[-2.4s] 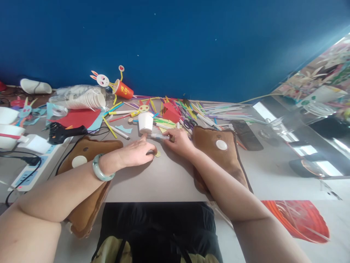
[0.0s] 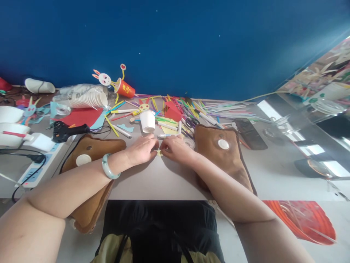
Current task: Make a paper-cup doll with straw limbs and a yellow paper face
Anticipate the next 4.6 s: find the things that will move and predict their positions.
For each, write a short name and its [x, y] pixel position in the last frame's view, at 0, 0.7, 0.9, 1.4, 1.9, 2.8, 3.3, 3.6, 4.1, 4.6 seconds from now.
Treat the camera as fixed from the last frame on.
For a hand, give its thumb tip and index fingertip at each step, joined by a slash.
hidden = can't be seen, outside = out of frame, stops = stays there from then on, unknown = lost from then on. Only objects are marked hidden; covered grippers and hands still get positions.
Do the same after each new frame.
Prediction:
small yellow paper circle: [160, 153] [159, 148] [160, 145] [160, 142] [161, 143] [163, 140] [162, 140] [169, 130] [168, 130] [171, 129]
left hand: [154, 150]/[156, 149] [157, 149]/[157, 148] [156, 146]/[155, 148] [157, 143]/[156, 144] [158, 143]/[157, 145] [162, 142]/[159, 144] [161, 143]/[160, 145] [155, 128]/[152, 133] [154, 123]/[145, 123] [153, 126]/[139, 113]
right hand: [163, 150]/[162, 151] [165, 146]/[164, 148] [166, 142]/[164, 144] [166, 140]/[165, 142] [166, 138]/[167, 135] [166, 137]/[165, 135] [166, 137]/[166, 139] [173, 128]/[173, 130] [171, 130]/[169, 131] [172, 128]/[170, 129]

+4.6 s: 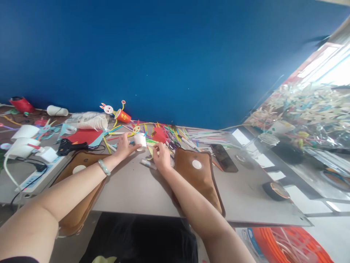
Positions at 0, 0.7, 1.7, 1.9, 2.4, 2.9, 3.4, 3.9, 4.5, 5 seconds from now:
left hand: [141, 145]/[131, 134] [138, 142]/[136, 141] [140, 152]/[143, 156] [141, 153]/[143, 155] [142, 153]/[145, 152] [144, 155]/[147, 153] [147, 150]/[148, 152] [145, 152]/[154, 149] [150, 151]/[154, 151] [149, 151]/[153, 151]
right hand: [155, 148]/[153, 149] [153, 152]/[151, 153] [160, 152]/[159, 152] [158, 152]/[158, 152] [153, 153]/[151, 151] [155, 150]/[154, 150] [163, 146]/[164, 147] [161, 146]/[164, 148] stops

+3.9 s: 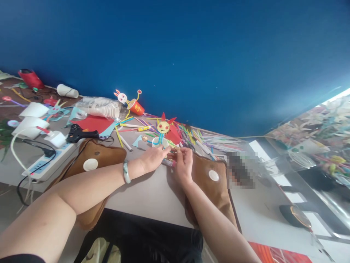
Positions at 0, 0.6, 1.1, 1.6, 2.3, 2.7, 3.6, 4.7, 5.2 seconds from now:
left hand: [159, 152]/[168, 150] [164, 151]/[168, 152] [163, 151]/[166, 151] [165, 149]/[164, 153] stops
right hand: [178, 149]/[180, 151] [179, 147]/[182, 151] [178, 148]/[180, 151] [177, 148]/[178, 150] [177, 151]/[178, 151] [176, 152]/[177, 152] [176, 152]/[177, 153] [170, 150]/[173, 152] [170, 148]/[176, 145]

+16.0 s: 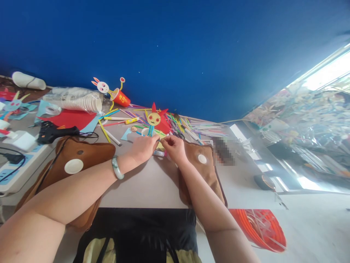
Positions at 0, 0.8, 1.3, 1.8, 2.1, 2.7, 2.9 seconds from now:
white paper-cup doll with yellow face: [151, 130] [153, 131] [153, 130] [155, 130] [155, 132] [171, 129] [170, 129]
left hand: [157, 141]/[156, 142] [155, 143]/[159, 131] [153, 142]/[155, 132] [156, 142]/[154, 142] [156, 145]/[155, 146] [160, 138]/[151, 141] [162, 138]/[153, 132]
right hand: [161, 140]/[163, 144] [161, 145]/[163, 139] [159, 146]/[164, 134] [173, 140]/[160, 136] [170, 139]/[157, 139] [189, 136]/[173, 136] [188, 139]/[173, 137]

